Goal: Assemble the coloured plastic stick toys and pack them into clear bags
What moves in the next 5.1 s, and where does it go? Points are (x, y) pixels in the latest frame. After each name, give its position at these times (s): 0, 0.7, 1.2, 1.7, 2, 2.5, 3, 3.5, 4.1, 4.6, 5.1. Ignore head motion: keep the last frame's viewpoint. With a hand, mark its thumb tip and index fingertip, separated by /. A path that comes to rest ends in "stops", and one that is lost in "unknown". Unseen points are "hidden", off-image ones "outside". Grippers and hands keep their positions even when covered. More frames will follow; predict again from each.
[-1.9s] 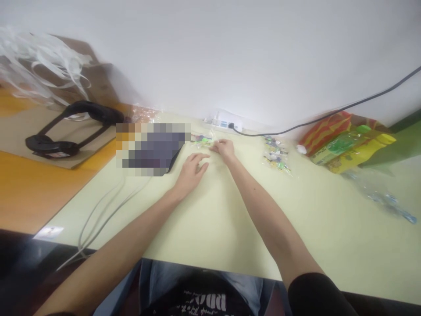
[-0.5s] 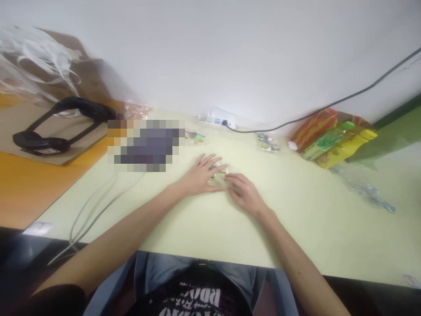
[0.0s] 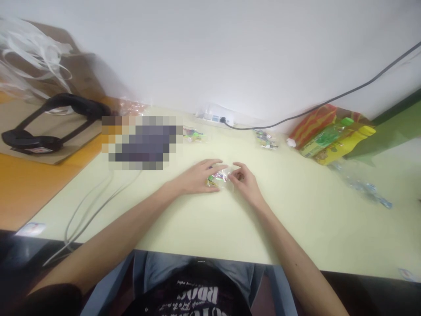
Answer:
clear plastic bag: (220, 178) (219, 175) (220, 168) (199, 152) (201, 163) (215, 162) (212, 162) (212, 161) (216, 158) (214, 157) (204, 150)
black plastic stick: hidden hidden (227, 186) (227, 186) (227, 186) (227, 186) (227, 186) (227, 186) (227, 186) (226, 186) (237, 182)
black round plastic piece: hidden hidden hidden (227, 186) (227, 186) (227, 186) (227, 186) (227, 186) (227, 186) (227, 186) (238, 182)
yellow plastic stick: hidden hidden (228, 192) (228, 192) (228, 192) (228, 192) (228, 192) (228, 192) (228, 192) (233, 192) (238, 191)
left hand: (218, 190)/(227, 167) (208, 178)/(218, 162) (222, 182)/(218, 167) unknown
right hand: (230, 176)/(232, 165) (247, 172)/(246, 165) (246, 172)/(246, 165) (240, 176)/(239, 173) (220, 199)/(220, 185) (225, 177)/(227, 167) (219, 166)/(218, 168) (217, 168)/(224, 169) (229, 160)/(228, 164) (221, 202)/(219, 187) (235, 193)/(237, 177)

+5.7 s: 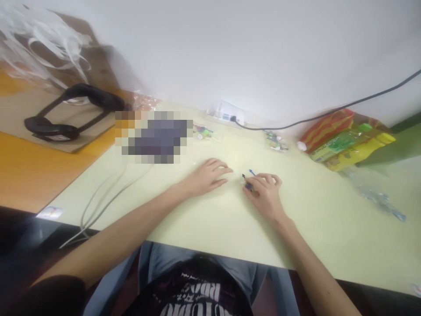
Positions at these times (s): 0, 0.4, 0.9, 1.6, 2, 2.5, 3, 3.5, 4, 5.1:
black plastic stick: (249, 185) (235, 169) (226, 170) (231, 166) (229, 165) (243, 163) (221, 178) (220, 181) stops
black round plastic piece: (249, 186) (233, 167) (225, 169) (226, 168) (223, 170) (215, 171) (208, 175) stops
left hand: (227, 181)/(234, 173) (228, 179)/(234, 164) (225, 174)/(229, 168) (228, 176)/(231, 167) (224, 173)/(227, 168) (216, 175)/(217, 172) (208, 180)/(216, 180) (217, 181)/(219, 179) (219, 185)/(219, 178) (217, 183)/(219, 175)
right hand: (247, 186)/(244, 183) (232, 170)/(234, 162) (223, 174)/(227, 165) (229, 179)/(229, 181) (229, 176)/(227, 181) (239, 170)/(239, 183) (218, 187)/(220, 195) (258, 183)/(257, 188) (247, 198)/(247, 200) (239, 195)/(245, 197)

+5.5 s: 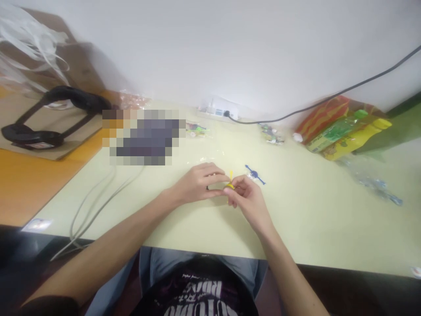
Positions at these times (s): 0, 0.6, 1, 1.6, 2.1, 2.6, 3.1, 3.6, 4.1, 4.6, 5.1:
yellow plastic stick: (230, 180) (224, 178) (226, 184) (219, 174) (223, 181) (219, 179) (216, 182) stops
yellow round plastic piece: (230, 184) (226, 182) (226, 184) (219, 173) (220, 179) (214, 177) (212, 176) (210, 177) hidden hidden hidden
white plastic stick: (247, 179) (247, 179) (247, 179) (247, 179) (247, 179) (247, 179) (247, 179) (247, 179) (244, 167) (235, 159) (221, 173)
white round plastic piece: (250, 178) (250, 178) (250, 178) (250, 178) (250, 178) (250, 178) (250, 178) (250, 178) (246, 167) (239, 159) (223, 173)
blue plastic stick: (255, 175) (255, 175) (255, 175) (255, 175) (255, 175) (255, 175) (255, 175) (255, 175) (251, 171) (240, 167) (240, 167)
blue round plastic piece: (255, 174) (255, 174) (255, 174) (255, 174) (255, 174) (255, 174) (255, 174) (255, 174) (251, 170) (242, 166) (242, 166)
left hand: (226, 193)/(230, 183) (220, 179)/(224, 181) (229, 189)/(230, 183) (218, 174)/(223, 174) (219, 180)/(222, 178) (215, 180)/(218, 176) (214, 181)/(219, 175) (213, 182)/(218, 175) (216, 176)/(221, 169) (217, 173)/(223, 163) (219, 175)/(225, 166)
right hand: (224, 189)/(232, 189) (226, 187)/(226, 189) (230, 189)/(228, 192) (227, 176)/(227, 183) (229, 186)/(229, 195) (220, 183)/(222, 189) (261, 172)/(263, 179) (253, 179)/(252, 176) (249, 170)/(246, 168) (242, 159)/(239, 156) (224, 172)/(224, 172)

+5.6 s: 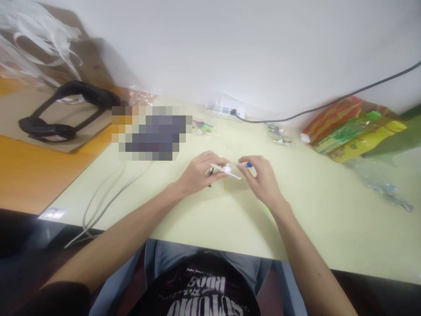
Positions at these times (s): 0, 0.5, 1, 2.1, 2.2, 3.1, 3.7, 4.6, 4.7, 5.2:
white plastic stick: (226, 172) (228, 172) (227, 172) (235, 177) (235, 178) (237, 189) stops
blue plastic stick: (249, 165) (258, 168) (265, 169) (265, 169) (265, 169) (268, 167) (263, 159) (236, 166) (235, 167) (238, 168)
blue round plastic piece: (249, 165) (258, 169) (264, 169) (264, 169) (264, 169) (265, 169) (261, 162) (234, 168) (234, 170) (237, 171)
left hand: (228, 176)/(230, 166) (228, 177)/(226, 173) (229, 181)/(226, 178) (229, 174)/(224, 175) (229, 174)/(224, 176) (227, 182)/(228, 176) (235, 172)/(241, 160) (236, 173)/(236, 168) (236, 174)/(235, 170) (239, 174)/(236, 171)
right hand: (239, 167)/(237, 165) (257, 181)/(253, 181) (236, 184)/(233, 182) (241, 177)/(240, 186) (253, 174)/(249, 184) (256, 173)/(257, 183) (262, 167)/(258, 158) (241, 176)/(236, 173) (241, 176)/(236, 173) (244, 174)/(241, 178)

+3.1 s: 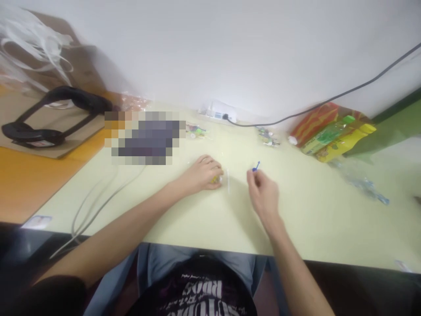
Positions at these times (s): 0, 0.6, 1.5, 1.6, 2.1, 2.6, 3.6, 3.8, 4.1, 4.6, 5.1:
blue plastic stick: (256, 168) (252, 160) (226, 167) (226, 168) (228, 169) (264, 147) (233, 192) stops
blue round plastic piece: (255, 170) (251, 164) (225, 170) (225, 171) (228, 173) (224, 173) (224, 180) (224, 179) hidden hidden hidden
green plastic stick: (263, 200) (263, 200) (263, 200) (263, 200) (263, 200) (263, 200) (263, 200) (263, 200) (264, 195) (266, 198) (253, 194)
green round plastic piece: (263, 198) (263, 198) (263, 198) (263, 198) (263, 198) (263, 198) (263, 198) (263, 198) (264, 195) (267, 198) (253, 192)
left hand: (220, 184)/(221, 178) (226, 174)/(232, 162) (227, 174)/(227, 170) (228, 175)/(227, 172) (231, 175)/(227, 173) (225, 176)/(225, 173) (228, 186)/(227, 183) (228, 185)/(229, 179) (241, 176)/(247, 173) (240, 185)/(253, 181) (254, 199)/(258, 189)
right hand: (247, 174)/(248, 184) (252, 168)/(249, 160) (232, 177)/(228, 175) (232, 177)/(228, 175) (235, 175)/(232, 179) (260, 160)/(258, 168) (238, 184)/(240, 193) (271, 180)/(269, 189) (265, 195)/(261, 193) (269, 196)/(267, 199) (252, 188)/(253, 190)

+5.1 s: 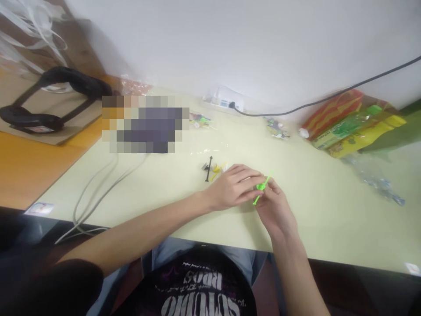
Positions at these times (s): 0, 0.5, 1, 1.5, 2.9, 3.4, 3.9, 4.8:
green plastic stick: (262, 190) (255, 179) (280, 180) (249, 181) stops
green round plastic piece: (261, 187) (253, 179) (247, 182) (248, 176) (244, 178) hidden hidden hidden
red plastic stick: (272, 184) (272, 184) (272, 184) (272, 184) (264, 168) (273, 170) (293, 169) (261, 178)
red round plastic piece: (270, 185) (270, 185) (270, 185) hidden (263, 174) (272, 167) (267, 167) (261, 177)
left hand: (262, 195)/(268, 184) (259, 184)/(252, 182) (247, 179)/(244, 182) (248, 180)/(245, 175) (259, 178)/(268, 170) (274, 174)/(276, 168) (268, 175)/(272, 171) (208, 159)/(213, 155)
right hand: (261, 183)/(261, 185) (255, 188)/(252, 182) (282, 187)/(273, 189) (254, 186)/(254, 196) (265, 178)/(260, 190) (274, 174)/(268, 184) (290, 178)/(289, 189) (215, 164)/(214, 164)

